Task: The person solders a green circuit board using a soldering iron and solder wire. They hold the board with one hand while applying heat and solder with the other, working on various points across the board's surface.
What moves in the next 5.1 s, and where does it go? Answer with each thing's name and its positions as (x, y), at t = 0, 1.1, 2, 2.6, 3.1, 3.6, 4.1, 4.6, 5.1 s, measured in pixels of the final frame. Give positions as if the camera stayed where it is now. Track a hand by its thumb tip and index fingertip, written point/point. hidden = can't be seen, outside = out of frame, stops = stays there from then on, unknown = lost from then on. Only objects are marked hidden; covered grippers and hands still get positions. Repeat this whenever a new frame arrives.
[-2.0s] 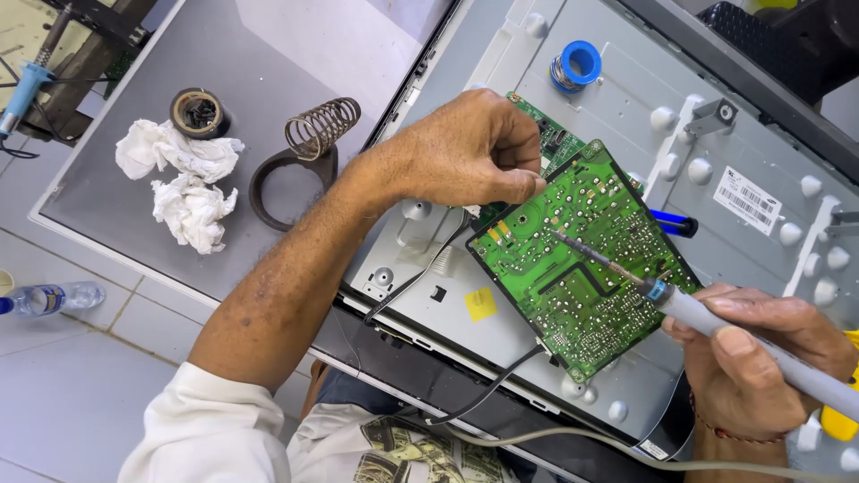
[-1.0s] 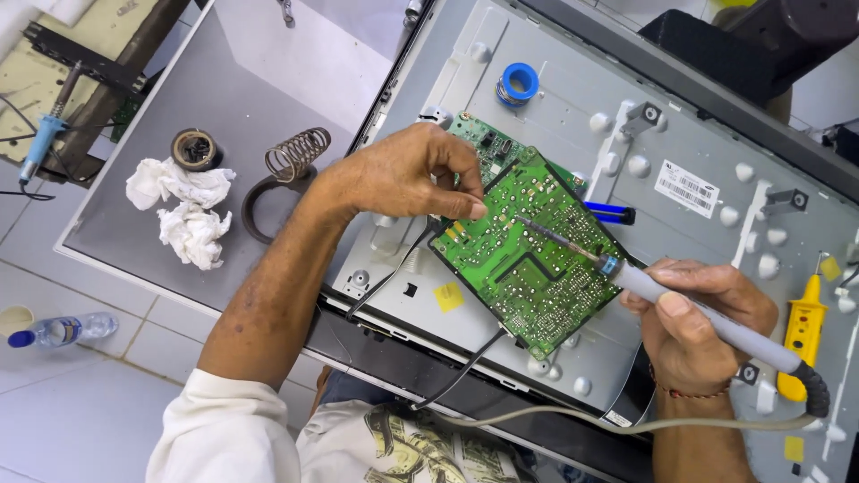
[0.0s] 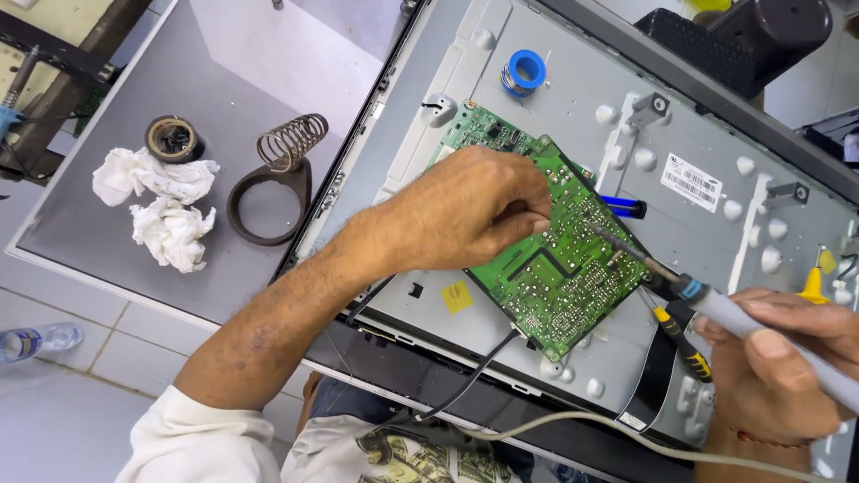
gray soldering iron: (752, 329) (715, 331) (704, 328) stops
left hand: (544, 221)/(535, 227) (534, 226)/(523, 228) (533, 224)/(517, 227) (533, 223)/(518, 227) (533, 224)/(521, 226) stops
right hand: (758, 337)/(756, 311) (716, 328)/(717, 311) (702, 326)/(707, 310) stops

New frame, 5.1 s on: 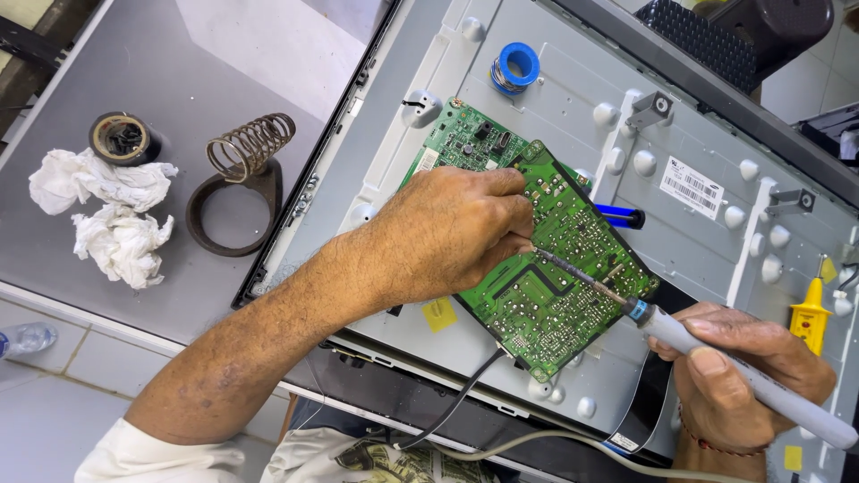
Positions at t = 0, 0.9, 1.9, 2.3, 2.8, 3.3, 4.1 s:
gray soldering iron: (707, 353) (709, 357) (708, 356) (713, 354) (719, 358) (734, 350) (739, 314)
thin solder wire: (533, 248) (533, 248) (534, 247) (532, 244) (537, 244) (540, 226) (411, 297)
left hand: (524, 241)/(514, 239) (530, 241)/(511, 239) (527, 241)/(516, 238) (510, 237)/(506, 246) (526, 235)/(521, 236) (527, 218)/(518, 224) (402, 303)/(402, 302)
right hand: (699, 350)/(704, 329) (706, 355)/(709, 334) (702, 351)/(706, 332) (705, 350)/(712, 330) (716, 355)/(719, 336) (731, 351)/(732, 325) (725, 303)/(720, 288)

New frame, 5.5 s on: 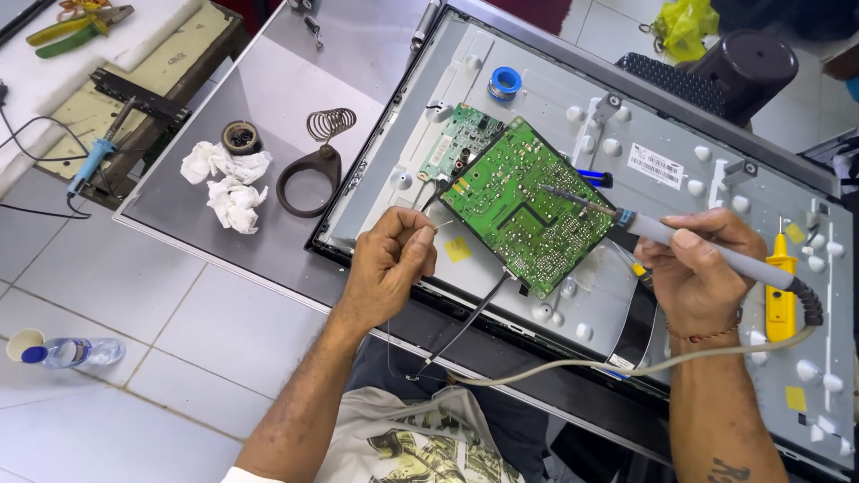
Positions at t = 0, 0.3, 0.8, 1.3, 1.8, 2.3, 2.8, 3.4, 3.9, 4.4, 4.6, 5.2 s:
gray soldering iron: (685, 243) (682, 238) (668, 246) (652, 248) (668, 249) (655, 255) stops
thin solder wire: (438, 227) (441, 223) (456, 231) (483, 225) (487, 221) (487, 222) (488, 224) (492, 219) (497, 223) stops
left hand: (427, 233)/(434, 237) (432, 231)/(434, 235) (449, 238)/(451, 239) (475, 229)/(477, 232) (479, 225)/(480, 229) (478, 226)/(481, 227) (478, 227)/(482, 230) (478, 223)/(483, 223) (485, 227)/(489, 229) stops
right hand: (676, 237)/(676, 228) (673, 234)/(664, 219) (661, 243)/(649, 224) (647, 246)/(639, 230) (658, 243)/(649, 231) (646, 250)/(636, 235) (640, 249)/(636, 238) stops

